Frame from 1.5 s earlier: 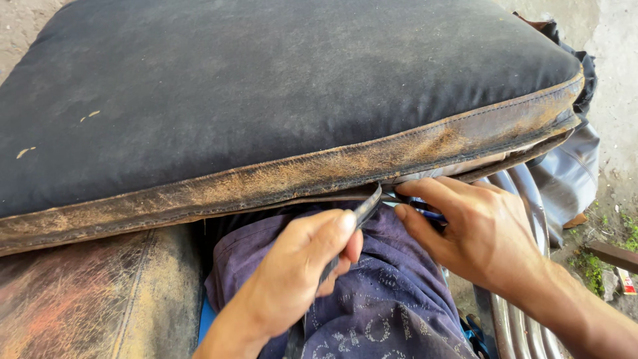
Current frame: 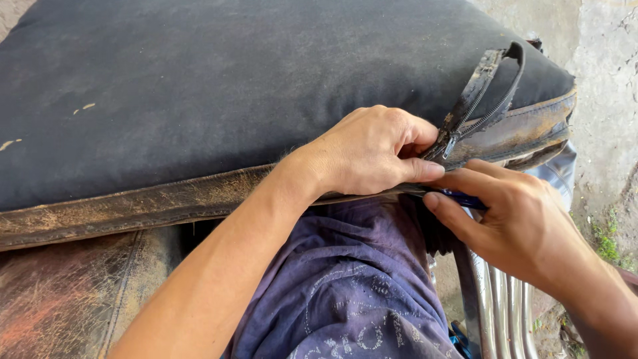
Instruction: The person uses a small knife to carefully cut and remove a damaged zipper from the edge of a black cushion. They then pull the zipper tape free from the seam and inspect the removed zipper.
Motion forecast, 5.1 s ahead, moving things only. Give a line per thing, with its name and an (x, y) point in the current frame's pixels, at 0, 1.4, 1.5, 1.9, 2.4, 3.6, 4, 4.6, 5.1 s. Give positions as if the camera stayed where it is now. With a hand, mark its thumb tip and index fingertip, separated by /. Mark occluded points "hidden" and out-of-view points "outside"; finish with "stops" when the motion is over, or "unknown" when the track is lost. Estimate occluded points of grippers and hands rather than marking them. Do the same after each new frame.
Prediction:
damaged black zipper tape: (461, 125) (419, 112) (419, 112) (412, 108) (410, 107) (397, 93) (390, 89) (386, 83) (323, 152)
small dark thread snips: (454, 196) (432, 179) (430, 179) (428, 177) (416, 177) (404, 175) (404, 176) (398, 179) (406, 182)
black cushion with worn brown edge: (284, 110) (274, 113) (275, 113) (275, 112) (273, 110) (279, 110) (276, 109) (272, 107) (269, 103)
left hand: (438, 176)/(413, 168) (423, 147)/(396, 162) (424, 148)/(392, 162) (422, 140)/(390, 156) (417, 137)/(384, 152) (400, 117)/(385, 137) (393, 112)/(385, 132) (392, 104)/(382, 128) (363, 182)/(369, 181)
right hand: (427, 205)/(437, 185) (400, 187)/(414, 172) (397, 187)/(410, 173) (396, 186)/(408, 173) (383, 188)/(397, 175) (376, 185)/(394, 167) (378, 186)/(397, 170) (375, 189)/(394, 171) (414, 197)/(431, 189)

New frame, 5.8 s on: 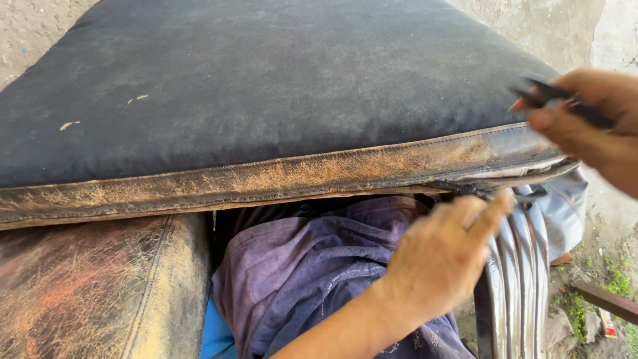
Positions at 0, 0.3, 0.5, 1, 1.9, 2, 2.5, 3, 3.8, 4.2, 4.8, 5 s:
damaged black zipper tape: (478, 189) (462, 185) (443, 184) (414, 168) (406, 161) (407, 162) (405, 161) (421, 164) (411, 209) (411, 217) (404, 219) (408, 222)
small dark thread snips: (563, 103) (522, 162) (461, 182) hidden hidden hidden hidden (442, 182) (417, 236) (407, 250) (421, 253) (422, 250)
left hand: (481, 242)/(491, 215) (424, 221)/(409, 211) (392, 192)/(390, 177) (394, 164)/(387, 167) (396, 157)/(388, 161) (395, 157)/(388, 161) (397, 156)/(389, 160) (401, 158)/(394, 162) (418, 157)/(414, 157) (427, 184)/(412, 172) (396, 201)/(400, 207) (399, 198)/(408, 207)
right hand: (508, 131)/(505, 125) (481, 186)/(498, 156) (438, 194)/(455, 161) (449, 182)/(433, 163) (447, 163)/(421, 150) (449, 160)/(422, 149) (449, 166)/(422, 150) (437, 196)/(452, 167) (414, 249)/(428, 227) (403, 267)/(417, 244) (414, 262)/(421, 240) (423, 266)/(423, 238)

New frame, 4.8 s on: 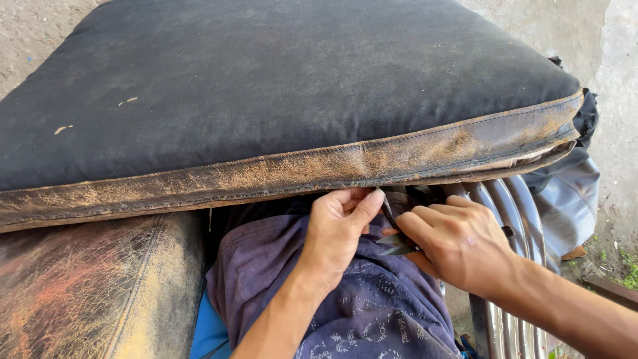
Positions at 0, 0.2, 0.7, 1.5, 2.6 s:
damaged black zipper tape: (390, 211) (393, 214) (395, 238) (391, 245) (386, 249)
small dark thread snips: (407, 244) (408, 241) (403, 190) (406, 181) (380, 184)
right hand: (401, 253)/(406, 231) (410, 257)/(408, 229) (399, 196)/(399, 189) (393, 184)/(404, 187) (376, 179)/(390, 186)

